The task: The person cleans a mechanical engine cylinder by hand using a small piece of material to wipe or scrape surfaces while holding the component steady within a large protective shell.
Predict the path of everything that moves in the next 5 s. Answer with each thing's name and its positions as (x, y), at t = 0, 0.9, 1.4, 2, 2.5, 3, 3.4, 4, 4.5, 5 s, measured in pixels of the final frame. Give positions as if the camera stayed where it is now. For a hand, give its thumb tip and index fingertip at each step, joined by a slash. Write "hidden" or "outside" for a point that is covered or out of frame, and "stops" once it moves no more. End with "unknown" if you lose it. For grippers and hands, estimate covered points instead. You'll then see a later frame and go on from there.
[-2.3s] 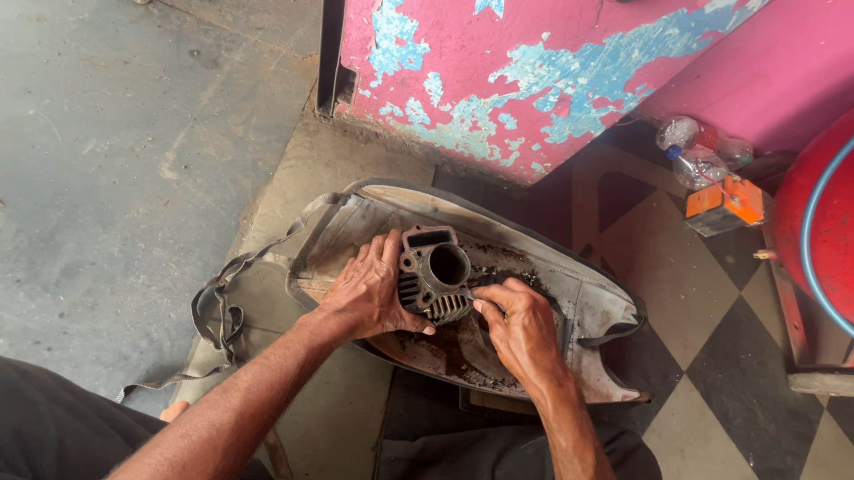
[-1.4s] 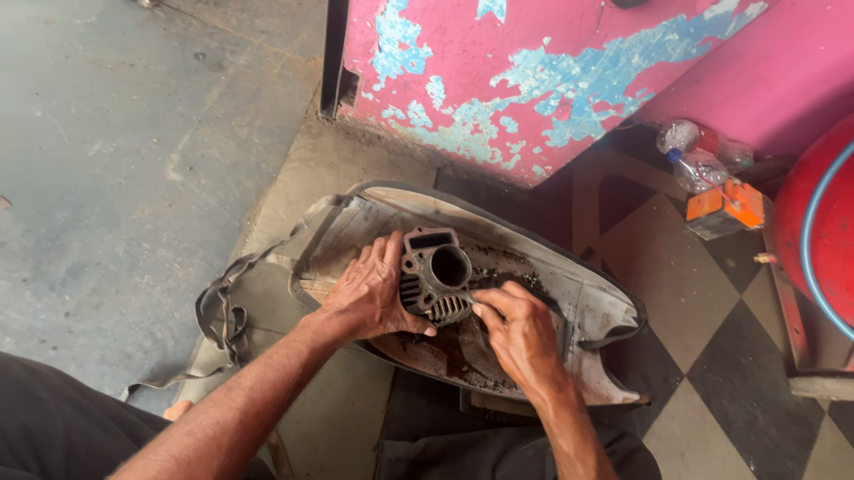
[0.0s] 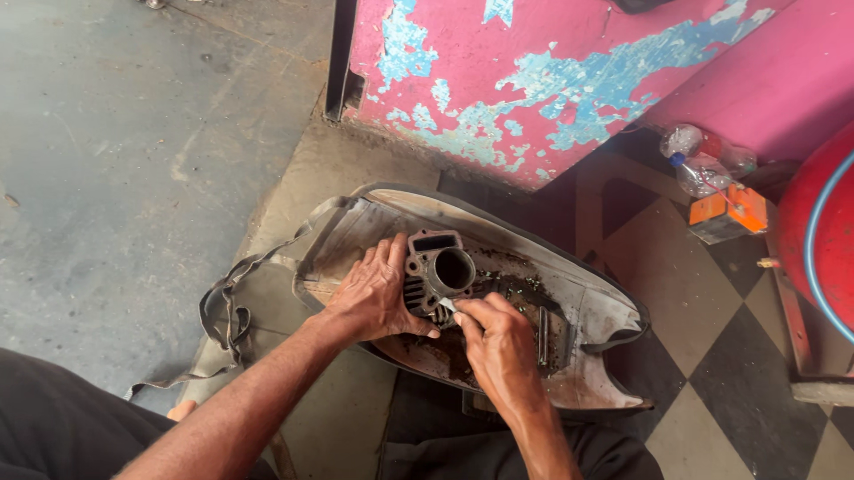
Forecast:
small metal scraper blade: (448, 305) (470, 305) (466, 308) (459, 307) (456, 305) (459, 306) (452, 308) stops
right hand: (459, 318)/(457, 305) (470, 321)/(475, 298) (465, 318)/(465, 299) (458, 321)/(459, 302) (458, 320)/(461, 299) (460, 321)/(460, 303) (451, 322)/(458, 303) (456, 321)/(463, 302) (444, 316)/(450, 293) (449, 315)/(455, 294)

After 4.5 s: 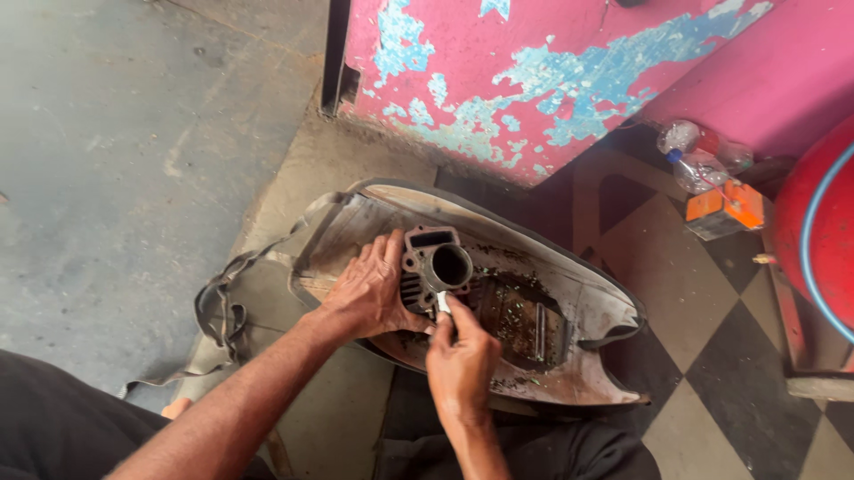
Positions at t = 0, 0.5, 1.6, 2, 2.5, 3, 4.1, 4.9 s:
small metal scraper blade: (443, 303) (448, 302) (451, 302) (440, 301) (441, 302) (439, 302) (450, 304) (473, 306)
right hand: (441, 311)/(448, 288) (447, 310)/(453, 289) (451, 311)/(454, 292) (439, 312)/(445, 291) (443, 317)/(446, 299) (447, 315)/(447, 299) (449, 316)/(449, 300) (473, 319)/(476, 302)

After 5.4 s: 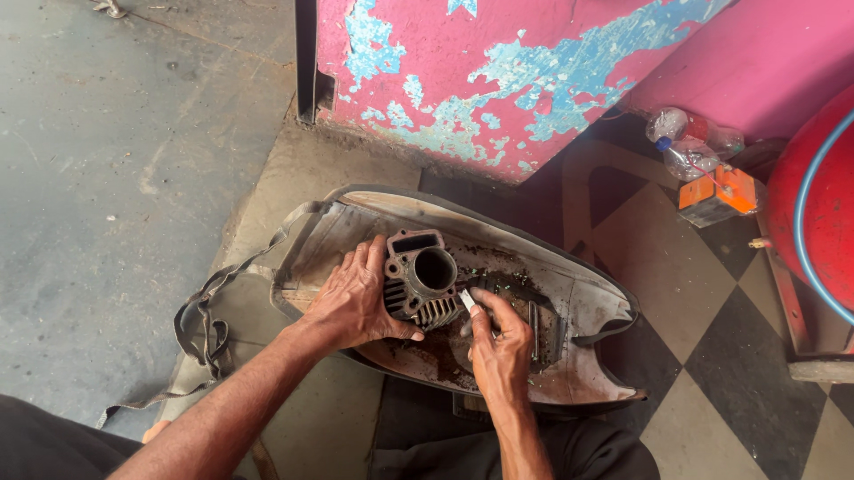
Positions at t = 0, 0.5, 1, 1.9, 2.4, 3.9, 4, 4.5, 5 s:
right hand: (474, 310)/(473, 292) (464, 310)/(468, 296) (464, 307)/(464, 291) (466, 304)/(462, 285) stops

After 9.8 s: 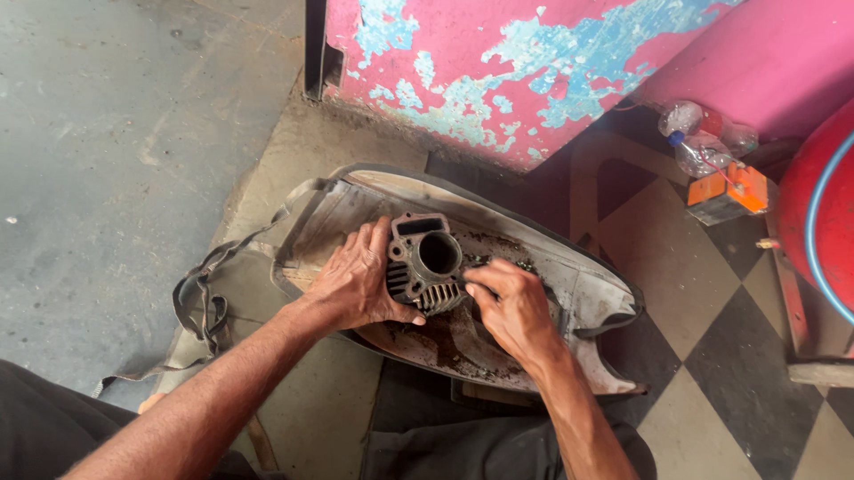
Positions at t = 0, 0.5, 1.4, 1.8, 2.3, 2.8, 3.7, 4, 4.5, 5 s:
right hand: (469, 288)/(467, 275) (476, 288)/(470, 275) (474, 287)/(468, 274) (485, 295)/(480, 278) (474, 295)/(468, 278) (471, 295)/(467, 284) (477, 298)/(473, 281) (474, 295)/(467, 281) (485, 294)/(476, 278) (470, 295)/(465, 280)

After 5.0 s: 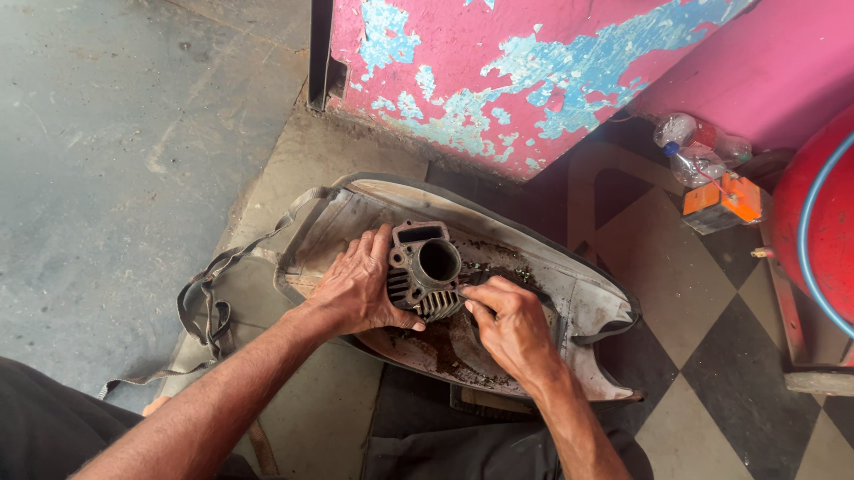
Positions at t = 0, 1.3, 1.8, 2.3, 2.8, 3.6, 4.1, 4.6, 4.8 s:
finned metal engine cylinder: (426, 271) (425, 270) (426, 271) (424, 270) (422, 272) (417, 280) (406, 277) (405, 275) (400, 279)
small metal scraper blade: (462, 296) (458, 295) (461, 291) (450, 303) (432, 307) (462, 296) (449, 276) (449, 268) (446, 263)
left hand: (418, 334)/(388, 224) (419, 332)/(388, 223) (418, 332)/(388, 226) (417, 332)/(387, 224) (416, 335)/(381, 224) (414, 342)/(378, 232) (412, 339)/(377, 229) (409, 338)/(374, 227) (403, 340)/(360, 230)
right hand: (467, 304)/(463, 289) (461, 304)/(459, 289) (465, 298)/(463, 284) (455, 311)/(454, 295) (435, 314)/(435, 299) (468, 303)/(459, 290) (453, 288)/(451, 277) (453, 283)/(453, 269) (449, 275)/(448, 264)

